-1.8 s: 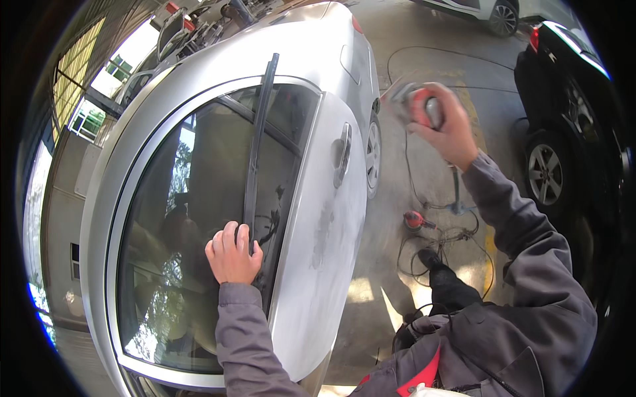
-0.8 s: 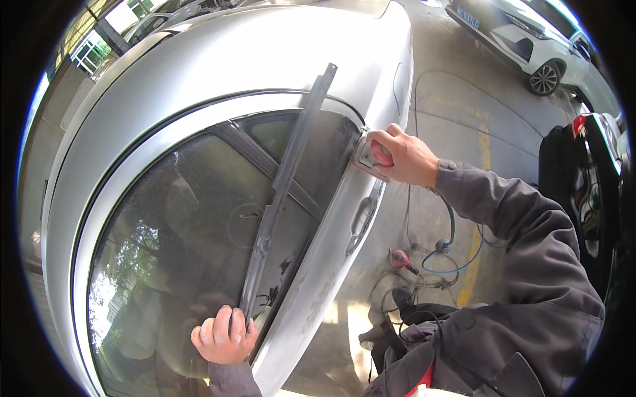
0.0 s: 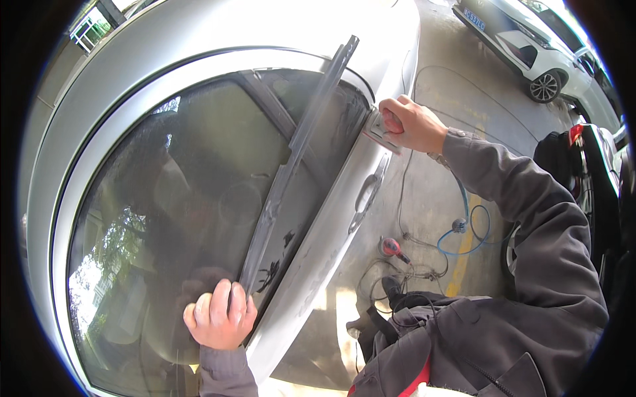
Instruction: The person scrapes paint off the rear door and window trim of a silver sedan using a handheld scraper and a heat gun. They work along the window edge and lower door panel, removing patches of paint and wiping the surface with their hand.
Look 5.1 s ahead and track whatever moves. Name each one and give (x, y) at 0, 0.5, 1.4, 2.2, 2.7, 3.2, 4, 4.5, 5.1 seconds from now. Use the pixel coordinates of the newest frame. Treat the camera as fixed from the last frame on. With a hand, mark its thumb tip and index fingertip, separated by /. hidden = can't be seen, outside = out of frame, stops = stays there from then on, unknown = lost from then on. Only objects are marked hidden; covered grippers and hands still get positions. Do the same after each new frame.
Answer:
red-handled sanding block: (385, 127) (359, 181) (271, 320) (364, 177) (390, 122) (370, 155) (300, 286) (263, 345) (268, 333)
long black window trim strip: (281, 181) (276, 203) (264, 232) (279, 192) (281, 183) (271, 206) (249, 284) (246, 313) (250, 293)
left hand: (232, 296)/(236, 288) (244, 286)/(239, 274) (250, 277)/(243, 268) (241, 286)/(240, 280) (238, 295)/(236, 286) (244, 285)/(258, 277) (229, 338)/(223, 341) stops
right hand: (391, 131)/(387, 116) (366, 186)/(364, 175) (279, 330)/(276, 326) (366, 189)/(364, 173) (395, 128)/(392, 109) (373, 164)/(370, 140) (306, 291)/(299, 281) (269, 349)/(266, 346) (274, 339)/(270, 333)

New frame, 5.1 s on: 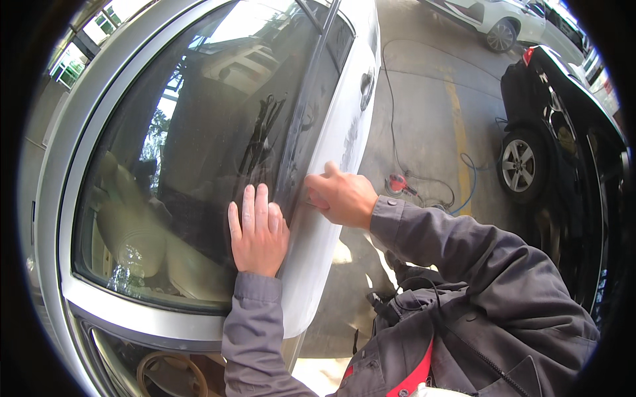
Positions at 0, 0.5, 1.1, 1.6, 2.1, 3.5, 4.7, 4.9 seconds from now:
red-handled sanding block: (313, 193) (344, 109) (345, 91) (316, 160) (295, 229) (281, 255) (287, 223) (282, 236)
long black window trim strip: (293, 134) (293, 109) (281, 131) (276, 155) (272, 192) (277, 188) (274, 142) (274, 143)
left hand: (275, 219)/(269, 207) (267, 231)/(262, 219) (263, 230)/(267, 220) (269, 197)/(272, 191) (275, 179)/(277, 175) (277, 174)/(284, 168) (272, 178)/(278, 171) (271, 179)/(278, 171)
right hand: (321, 201)/(315, 191) (348, 118)/(343, 105) (348, 98)/(344, 83) (320, 160)/(314, 153) (301, 234)/(295, 231) (291, 260)/(288, 255) (294, 231)/(289, 224) (292, 242)/(285, 234)

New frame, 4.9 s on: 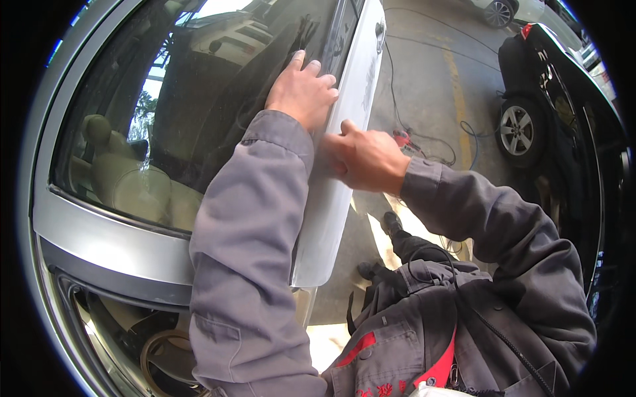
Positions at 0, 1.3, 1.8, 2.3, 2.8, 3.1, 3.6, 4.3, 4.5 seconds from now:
red-handled sanding block: (333, 159) (344, 111) (334, 140) (317, 199) (333, 144) (338, 109) (327, 128) (328, 130) (315, 169)
long black window trim strip: (326, 65) (324, 66) (325, 61) (326, 51) (329, 36) (324, 32) stops
left hand: (322, 99)/(325, 95) (318, 94)/(319, 91) (319, 86)/(319, 83) (326, 82)/(324, 76) (328, 64)/(324, 58) (325, 57)/(320, 54) stops
right hand: (344, 165)/(337, 156) (350, 121)/(348, 113) (345, 152)/(337, 143) (322, 211)/(324, 200) (341, 152)/(335, 139) (345, 119)/(338, 109) (337, 137)/(331, 126) (332, 142)/(331, 132) (317, 178)/(320, 168)

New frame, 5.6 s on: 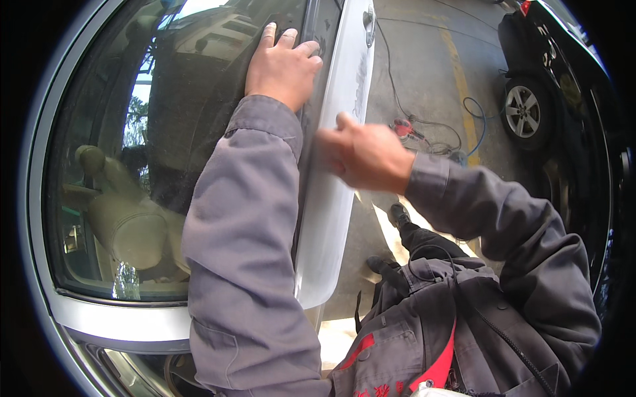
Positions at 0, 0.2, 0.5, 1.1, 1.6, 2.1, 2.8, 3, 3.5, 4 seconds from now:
red-handled sanding block: (329, 154) (315, 204) (322, 179) (323, 171) (329, 153) (340, 94) (313, 217) (319, 190) (345, 133) (315, 133)
long black window trim strip: (308, 38) (308, 38) (309, 37) (307, 41) (309, 38) (304, 42) (309, 40) (312, 37) (294, 35) (276, 40)
left hand: (308, 66)/(307, 65) (309, 65)/(307, 65) (307, 66)/(308, 64) (307, 68)/(306, 68) (308, 68)/(307, 66) (303, 70)/(304, 68) (309, 68)/(306, 68) (311, 66)/(309, 64) (299, 80)/(294, 71) (282, 79)/(278, 81)
right hand: (332, 163)/(329, 150) (325, 219)/(323, 207) (329, 188)/(330, 178) (329, 179)/(329, 166) (341, 163)/(335, 152) (341, 102)/(339, 92) (324, 230)/(323, 221) (327, 202)/(327, 191) (364, 131)/(355, 130) (325, 131)/(319, 130)

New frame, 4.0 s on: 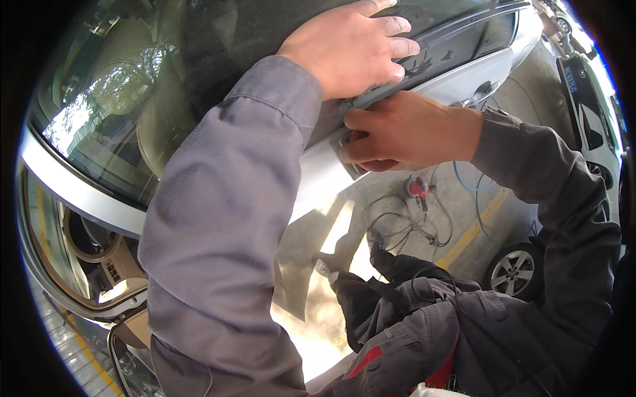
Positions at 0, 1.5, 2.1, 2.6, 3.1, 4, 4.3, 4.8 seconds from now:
red-handled sanding block: (358, 151) (321, 178) (308, 186) (313, 182) (274, 207) (302, 178) (365, 141) (296, 198)
long black window trim strip: (421, 38) (403, 59) (389, 63) (377, 66) (384, 61) (398, 50) (382, 52) (369, 52)
left hand: (385, 75)/(380, 72) (364, 80)/(363, 80) (364, 78)/(367, 79) (356, 91)/(364, 78) (360, 75)/(365, 72) (354, 79)/(364, 79) (339, 89)/(344, 79) (334, 81)/(337, 81)
right hand: (367, 159)/(364, 153) (327, 176)/(316, 175) (323, 179)/(312, 180) (324, 176)/(316, 179) (288, 193)/(278, 196) (322, 189)/(308, 188) (382, 146)/(369, 141) (306, 191)/(295, 189)

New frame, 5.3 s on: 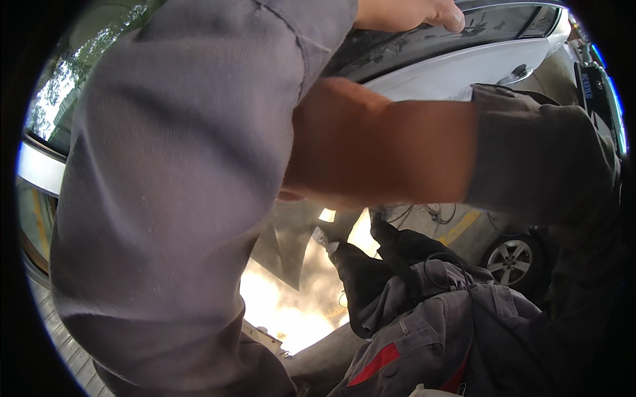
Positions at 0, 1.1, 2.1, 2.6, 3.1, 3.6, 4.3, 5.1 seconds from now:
red-handled sanding block: (288, 195) (317, 168) (300, 180) (351, 144) (399, 113) (437, 90) (389, 117) (394, 111)
long black window trim strip: (470, 6) hidden hidden hidden outside stops
left hand: (433, 8)/(433, 12) (427, 4)/(429, 7) (449, 2)/(452, 6) (443, 4)/(441, 7) (441, 6)/(445, 8) (425, 10)/(440, 9) (429, 8)/(424, 9) (429, 7)/(423, 6)
right hand: (289, 171)/(283, 164) (323, 163)/(317, 157) (303, 160)/(294, 156) (299, 171)/(289, 153) (261, 188)/(256, 176) (457, 103)/(445, 89) (398, 124)/(386, 111) (406, 109)/(385, 100)

